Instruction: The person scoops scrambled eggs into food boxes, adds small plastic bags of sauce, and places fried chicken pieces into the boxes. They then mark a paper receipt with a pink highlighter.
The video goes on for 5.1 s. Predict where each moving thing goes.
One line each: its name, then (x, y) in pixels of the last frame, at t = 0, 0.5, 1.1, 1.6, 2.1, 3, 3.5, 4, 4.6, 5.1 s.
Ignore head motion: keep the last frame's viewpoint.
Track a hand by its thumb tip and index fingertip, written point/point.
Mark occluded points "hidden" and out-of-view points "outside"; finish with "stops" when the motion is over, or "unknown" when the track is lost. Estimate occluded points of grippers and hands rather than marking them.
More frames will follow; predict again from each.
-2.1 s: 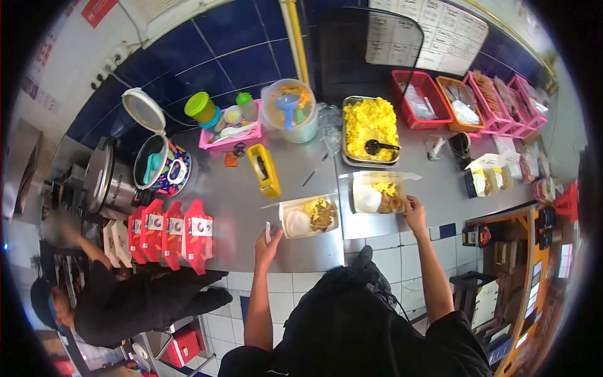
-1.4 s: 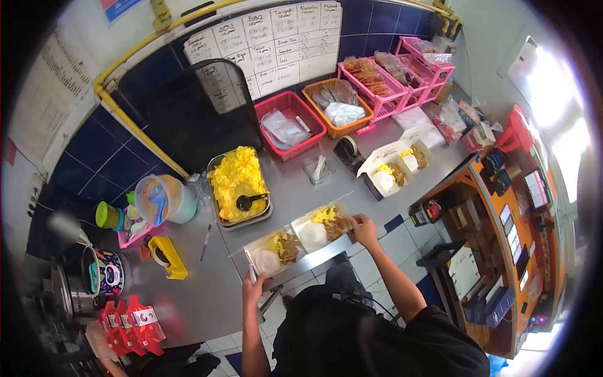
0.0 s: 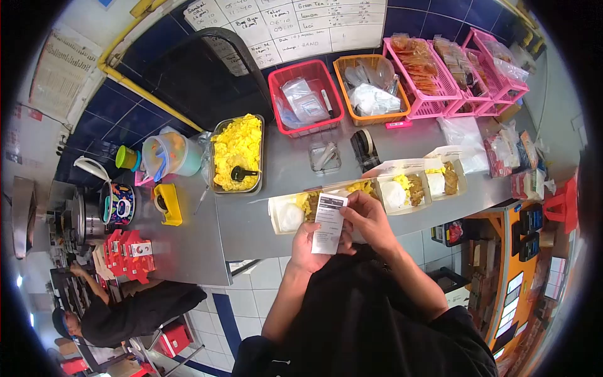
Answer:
white paper receipt: (329, 224) (334, 221) (320, 238) (286, 303) hidden hidden (340, 356) (358, 337) (366, 327) (371, 325)
left hand: (313, 222)/(344, 214) (316, 233)/(340, 215) (322, 248)/(319, 233) (282, 294)/(283, 292) (309, 305)/(310, 305) unknown
right hand: (343, 207)/(345, 207) (348, 201)/(351, 199) (326, 220)/(328, 211) (301, 134)/(301, 119) (311, 103)/(308, 87) unknown

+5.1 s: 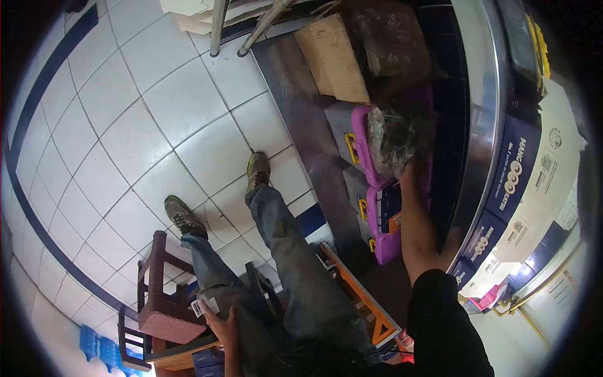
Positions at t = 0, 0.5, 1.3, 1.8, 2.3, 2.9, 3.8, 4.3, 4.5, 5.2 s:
white paper receipt: (204, 306) (182, 306) hidden hidden hidden hidden hidden hidden hidden hidden
bunch of small green sauce bags: hidden (421, 177) (520, 180) (574, 184) (559, 157) (537, 129) (550, 144) (536, 132) stops
left hand: (232, 307)/(200, 297) (210, 311)/(178, 298) unknown
right hand: (406, 145)/(407, 148) (428, 178)/(426, 173) unknown

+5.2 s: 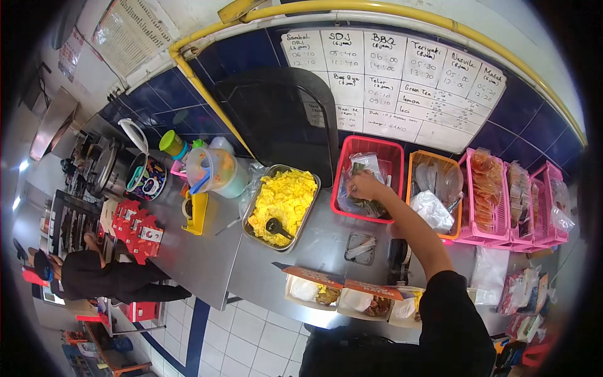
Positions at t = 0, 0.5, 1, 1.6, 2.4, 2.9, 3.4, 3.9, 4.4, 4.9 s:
white paper receipt: hidden hidden hidden outside (271, 357) (260, 339) outside (415, 358) hidden hidden
bunch of small green sauce bags: (359, 182) (365, 168) (369, 184) (377, 202) hidden outside outside (417, 346) (400, 335) (371, 334)
small green sauce bag: hidden hidden hidden hidden hidden hidden hidden hidden (463, 330) (453, 322)
left hand: (287, 368)/(282, 368) (290, 372)/(285, 370) (293, 376)/(286, 376) (293, 373)/(281, 373) (280, 354)/(271, 349) (258, 337)/(263, 329) (340, 376)/(355, 373) (418, 349)/(421, 341) (405, 337)/(405, 329) (376, 335)/(373, 327)
right hand: (353, 193)/(350, 189) (370, 146)/(369, 140) (369, 178)/(369, 176) (374, 190)/(372, 187) unknown

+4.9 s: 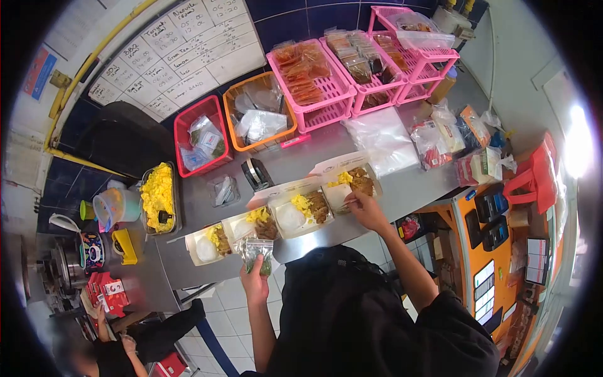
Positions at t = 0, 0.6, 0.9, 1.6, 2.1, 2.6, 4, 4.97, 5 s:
white paper receipt: hidden hidden hidden (283, 269) (306, 260) hidden (285, 277) (207, 295) (204, 295)
bunch of small green sauce bags: (257, 256) (257, 269) (259, 267) (270, 259) (289, 245) (255, 265) (272, 262) (205, 282) (202, 282)
small green sauce bag: hidden hidden hidden hidden hidden hidden (283, 267) (238, 245) (238, 245)
left hand: (260, 255)/(256, 249) (259, 266)/(257, 261) (261, 265)/(259, 261) (269, 257)/(268, 252) (289, 248)/(291, 244) (254, 265)/(254, 263) (271, 266)/(273, 263) (201, 286)/(202, 283) (198, 286)/(200, 283)
right hand: (351, 202)/(349, 198) (346, 215)/(345, 210) (344, 210)/(342, 209) (338, 224)/(341, 208) (300, 238)/(303, 221) (297, 222)/(296, 217) (276, 258)/(277, 240) (233, 247)/(234, 242) (233, 246)/(233, 242)

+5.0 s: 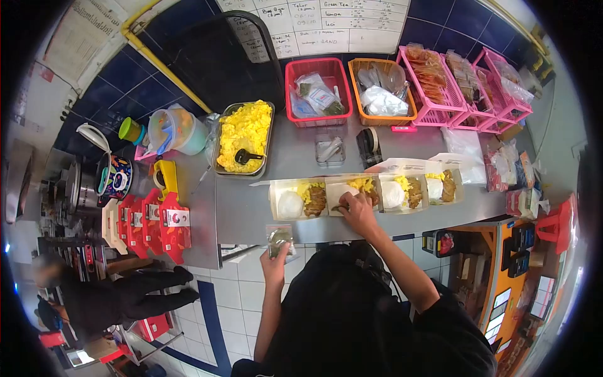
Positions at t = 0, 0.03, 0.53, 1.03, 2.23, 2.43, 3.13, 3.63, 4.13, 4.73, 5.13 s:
white paper receipt: (291, 254) (287, 254) (269, 243) hidden (265, 260) (269, 241) (364, 204) (402, 211) (376, 234) (377, 238) (380, 241)
bunch of small green sauce bags: (279, 241) (275, 241) (264, 234) (277, 232) (282, 192) stops
left hand: (287, 242)/(287, 240) (283, 242)/(284, 240) (265, 234)/(267, 232) (274, 235)/(277, 231) (266, 254)/(266, 247) (272, 245)/(265, 226) (371, 234)/(370, 182) (410, 222)/(400, 197) (388, 237)/(369, 225) stops
right hand: (341, 206)/(344, 202) (340, 206)/(343, 202) (333, 213)/(334, 208) (300, 226)/(299, 211) (281, 200)/(275, 194) (285, 209)/(281, 194) (374, 228)/(372, 194) (464, 164)/(460, 158) (468, 88)/(476, 81) (470, 90)/(470, 87) (469, 90)/(471, 82)

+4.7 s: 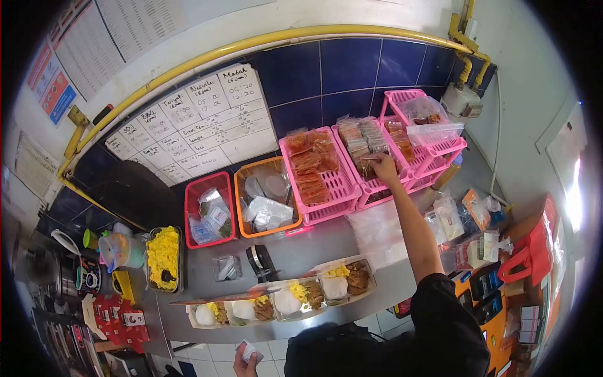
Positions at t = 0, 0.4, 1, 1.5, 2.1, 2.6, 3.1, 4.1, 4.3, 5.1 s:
white paper receipt: (250, 352) (249, 356) (250, 354) (253, 350) (254, 358) (252, 367) (256, 369) (232, 363) (218, 365) (198, 359)
small brown sauce bag: (375, 166) (373, 166) (370, 166) (337, 295) (330, 289) stops
small brown sauce bag: hidden (375, 168) (373, 167) (341, 300) (338, 308) (284, 304) (281, 311) (281, 315) stops
left hand: (255, 354)/(244, 343) (254, 356)/(243, 345) (256, 354)/(247, 344) (260, 350)/(251, 340) (260, 357)/(251, 349) (258, 365)/(249, 357) (261, 366)/(252, 359) (238, 363)/(230, 354) (223, 364)/(217, 355) (202, 359)/(198, 350)
right hand: (369, 160)/(371, 156) (368, 161)/(371, 148) (376, 162)/(376, 157) (341, 287)/(341, 285) (339, 302)/(338, 296) (286, 292)/(285, 289) (285, 301)/(282, 295) (285, 309)/(284, 307) (283, 317)/(281, 314) (280, 307)/(280, 303)

